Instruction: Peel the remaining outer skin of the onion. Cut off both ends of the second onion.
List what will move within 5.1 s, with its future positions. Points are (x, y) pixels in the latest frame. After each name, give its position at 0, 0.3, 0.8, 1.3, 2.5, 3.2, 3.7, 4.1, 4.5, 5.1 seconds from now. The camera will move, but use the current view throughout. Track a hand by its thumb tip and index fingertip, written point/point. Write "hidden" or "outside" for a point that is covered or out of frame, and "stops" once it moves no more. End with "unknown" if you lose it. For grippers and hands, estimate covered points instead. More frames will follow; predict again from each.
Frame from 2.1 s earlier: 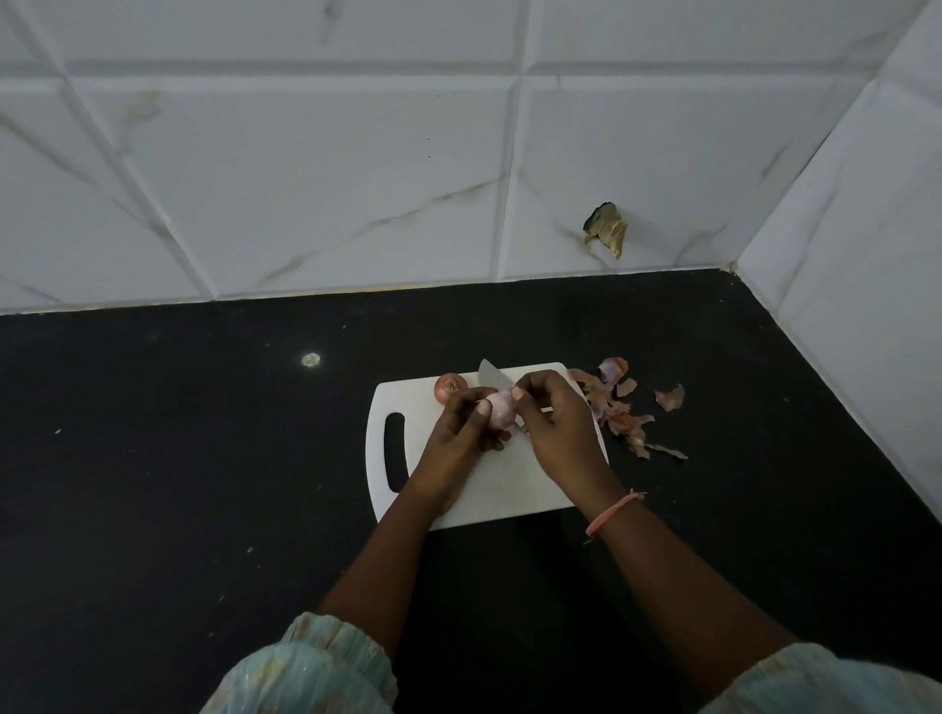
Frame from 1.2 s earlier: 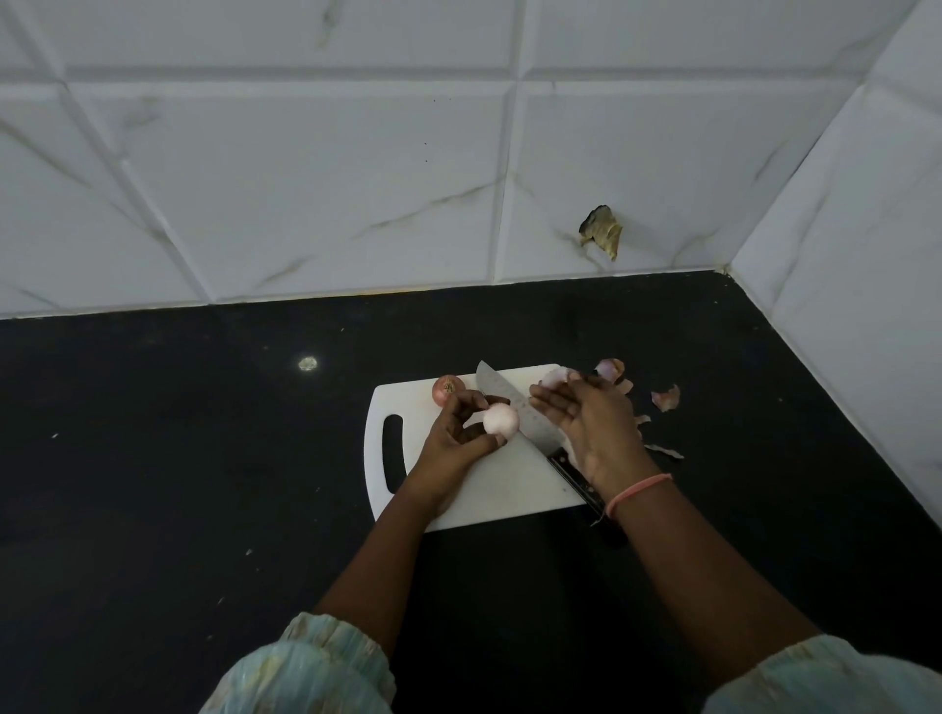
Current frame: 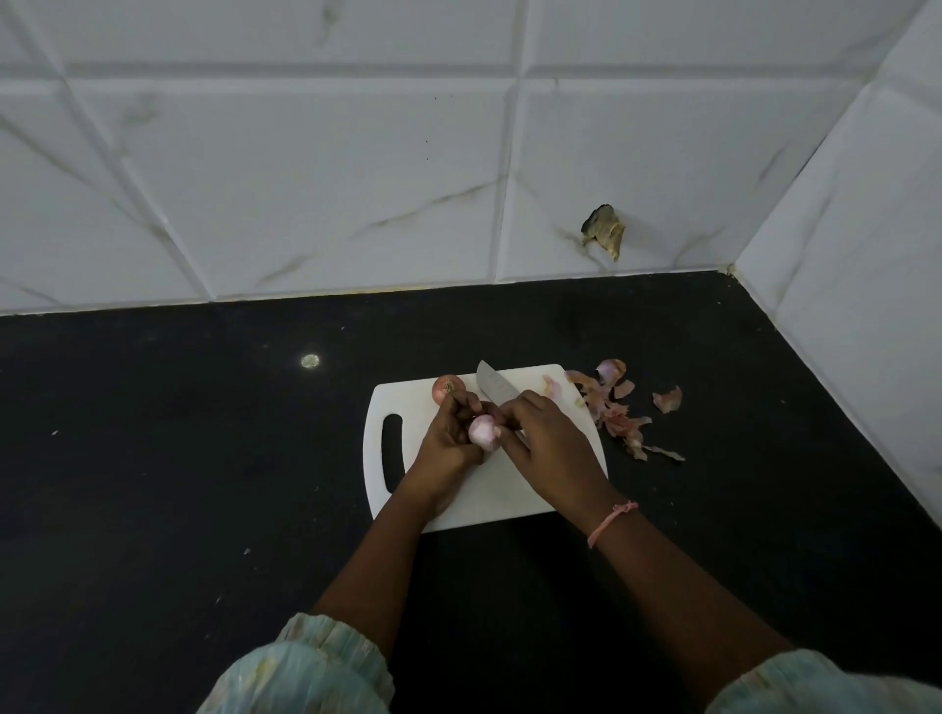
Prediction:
pale peeled onion: (484, 431) (501, 415) (503, 425) (494, 418) (431, 409) (438, 426) hidden hidden hidden (443, 434)
small red onion: (447, 389) (447, 389) (447, 389) (447, 389) (447, 389) (447, 389) (447, 389) (456, 393) (499, 395) (528, 444)
black-handled kitchen knife: (499, 387) (499, 387) (499, 387) (499, 387) (559, 449) (567, 428) (539, 437) (544, 439) (565, 437) (644, 458)
left hand: (493, 452)/(483, 413) (481, 404)/(508, 401) (497, 417)/(510, 408) (475, 400)/(509, 406) (416, 405)/(426, 398) (452, 429)/(432, 412) (456, 409)/(431, 366) (459, 396)/(461, 377) (489, 386)/(505, 372) (517, 417)/(539, 442)
right hand: (496, 424)/(495, 421) (525, 419)/(513, 410) (525, 405)/(523, 411) (601, 381)/(587, 375) (568, 478)/(563, 450) (570, 466)/(571, 440) (542, 462)/(562, 439) (544, 461)/(561, 443) (568, 460)/(569, 444) (531, 459)/(537, 419)

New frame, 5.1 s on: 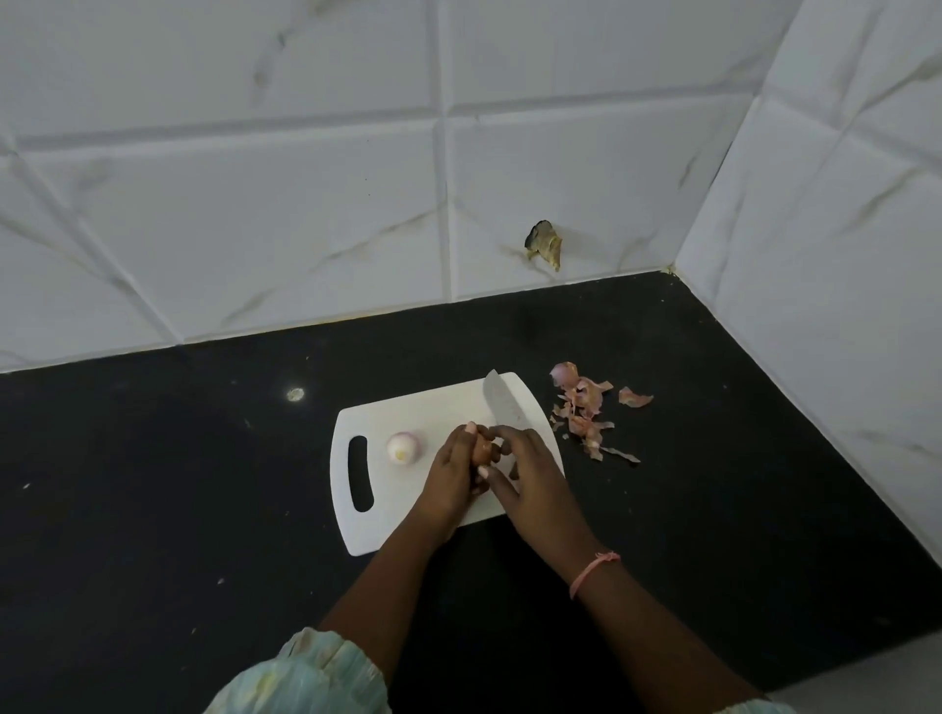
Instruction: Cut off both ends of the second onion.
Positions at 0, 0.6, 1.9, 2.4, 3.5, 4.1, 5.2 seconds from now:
small red onion: (483, 449) (588, 406) (619, 393) (626, 391) (541, 399) (486, 432) (492, 441)
black-handled kitchen knife: (509, 412) (509, 412) (509, 412) (509, 412) (509, 412) (523, 451) (509, 435)
left hand: (470, 424)/(495, 446) (583, 394)/(606, 400) (608, 381)/(613, 376) (637, 408)/(641, 365) (534, 384)/(562, 403) (497, 446)/(482, 416) (502, 456)/(491, 432)
right hand: (484, 462)/(487, 425) (595, 399)/(582, 380) (629, 381)/(616, 366) (642, 372)/(614, 372) (622, 410)/(655, 373) (526, 498)/(535, 463) (519, 456)/(528, 466)

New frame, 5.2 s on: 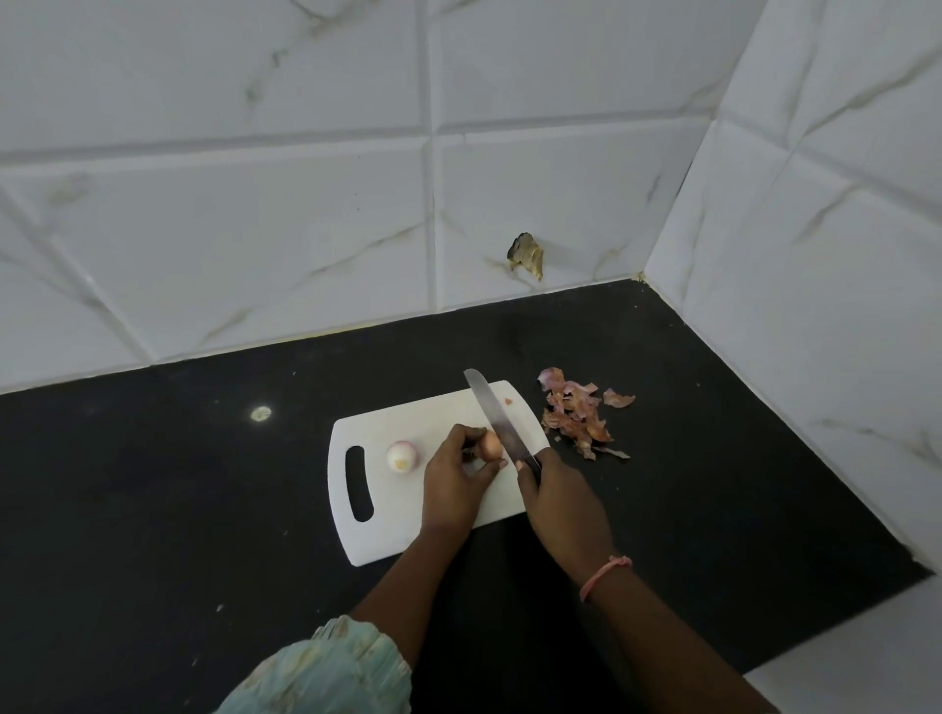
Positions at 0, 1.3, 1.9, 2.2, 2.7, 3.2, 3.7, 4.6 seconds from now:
small red onion: (490, 446) (491, 446) (492, 448) (492, 447) (493, 447) (490, 448) (469, 436) (466, 446)
left hand: (501, 460)/(489, 438) (500, 461)/(491, 448) (499, 462)/(489, 450) (500, 459)/(490, 448) (501, 463)/(491, 452) (500, 461)/(487, 448) (458, 429)/(469, 425) (448, 438)/(475, 436)
right hand: (519, 459)/(528, 468) (513, 449)/(527, 459) (519, 462)/(528, 460) (522, 459)/(528, 461) (525, 467)/(531, 465) (531, 484)/(534, 481) (528, 495)/(535, 470) (528, 476)/(530, 465)

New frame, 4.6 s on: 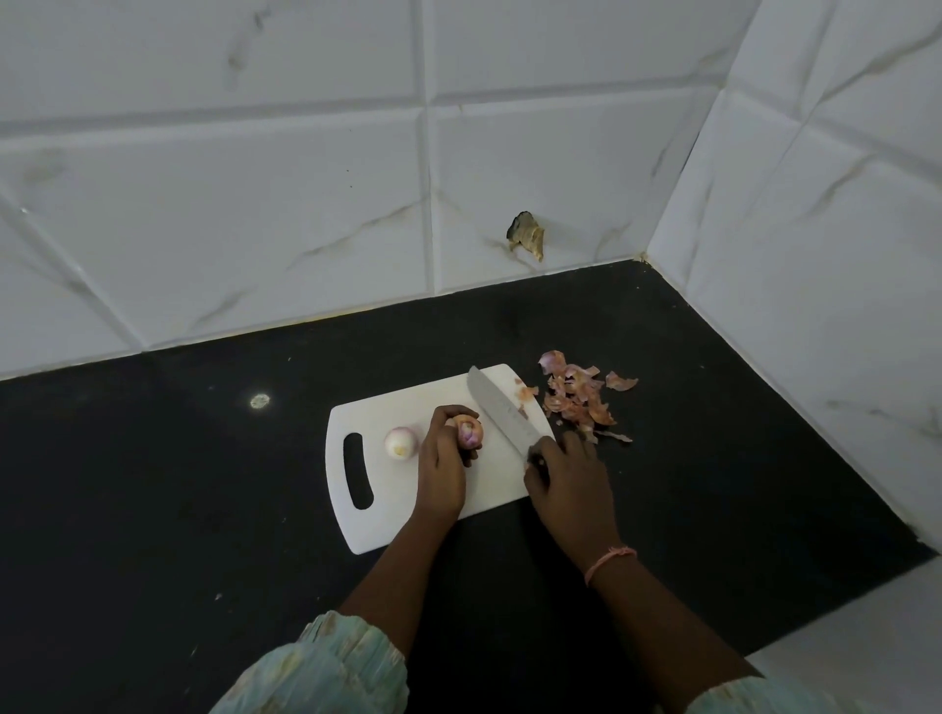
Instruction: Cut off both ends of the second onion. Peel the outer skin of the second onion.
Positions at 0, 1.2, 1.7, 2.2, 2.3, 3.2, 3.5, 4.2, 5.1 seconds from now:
small red onion: (467, 431) (516, 382) (546, 360) (579, 332) (575, 337) (546, 340) (539, 349) (529, 363) (470, 422)
black-handled kitchen knife: (520, 433) (537, 461) stops
left hand: (448, 423)/(476, 420) (497, 388)/(502, 363) (520, 363)/(521, 349) (531, 359)/(536, 351) (527, 351)/(533, 343) (556, 351)/(552, 323) (547, 360)/(543, 330) (547, 382)/(530, 343) (487, 428)/(462, 398)
right hand: (530, 461)/(531, 450) (503, 396)/(521, 364) (537, 377)/(544, 343) (575, 340)/(580, 319) (579, 339)/(577, 318) (570, 345)/(570, 343) (567, 343)/(553, 345) (549, 363)/(548, 363) (607, 394)/(619, 379)

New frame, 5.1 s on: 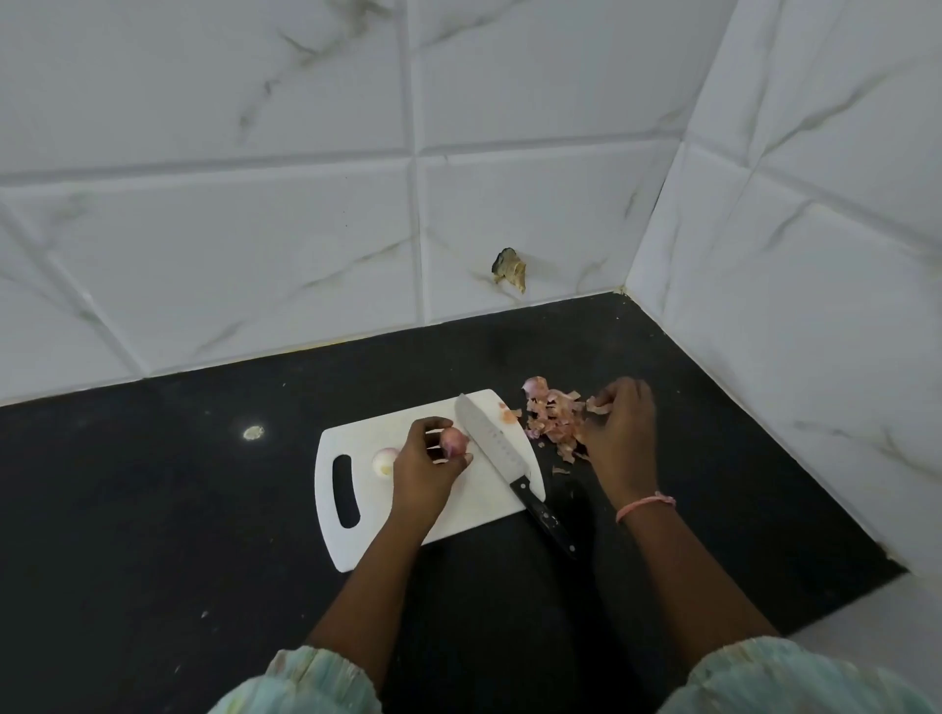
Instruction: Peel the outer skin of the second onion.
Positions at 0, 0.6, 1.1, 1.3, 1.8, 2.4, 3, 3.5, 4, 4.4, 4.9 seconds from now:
black-handled kitchen knife: (515, 477) (518, 434) (484, 455) (482, 451) (477, 446) (468, 442) (473, 446) (472, 442) (480, 452) stops
left hand: (470, 448)/(447, 419) (474, 466)/(453, 436) stops
right hand: (582, 415)/(592, 400) (524, 470)/(528, 444) (493, 476)/(503, 488) (492, 474)/(502, 487) (488, 463)/(500, 479) (485, 463)/(494, 464) (495, 465)/(502, 467) (493, 464)/(500, 469) (500, 474)/(506, 478) (493, 470)/(500, 478) (488, 477)/(498, 484)

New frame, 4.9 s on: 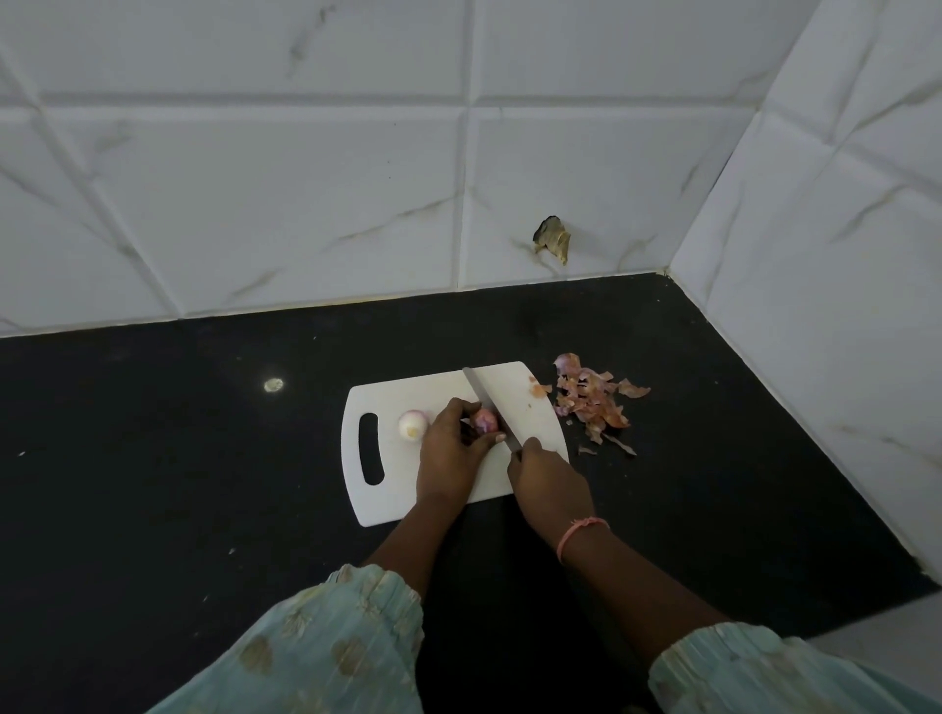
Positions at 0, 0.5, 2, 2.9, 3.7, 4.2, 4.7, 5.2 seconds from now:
small red onion: (484, 421) (485, 419) (484, 391) (510, 356) (532, 361) (569, 360) (572, 353) (581, 349)
black-handled kitchen knife: (500, 423) (502, 421) (514, 411) (541, 440) stops
left hand: (501, 434)/(483, 410) (500, 430)/(483, 405) (483, 390)/(502, 380) (519, 358)/(507, 327) (512, 349)/(531, 356) (552, 345)/(565, 354) (551, 336)/(568, 354) (561, 342)/(562, 340)
right hand: (515, 450)/(524, 458) (517, 447)/(524, 458) (522, 450)/(521, 422) (535, 346)/(538, 345) (607, 359)/(611, 357) (564, 372)/(561, 337) (571, 367)/(579, 344) (582, 361)/(590, 333)

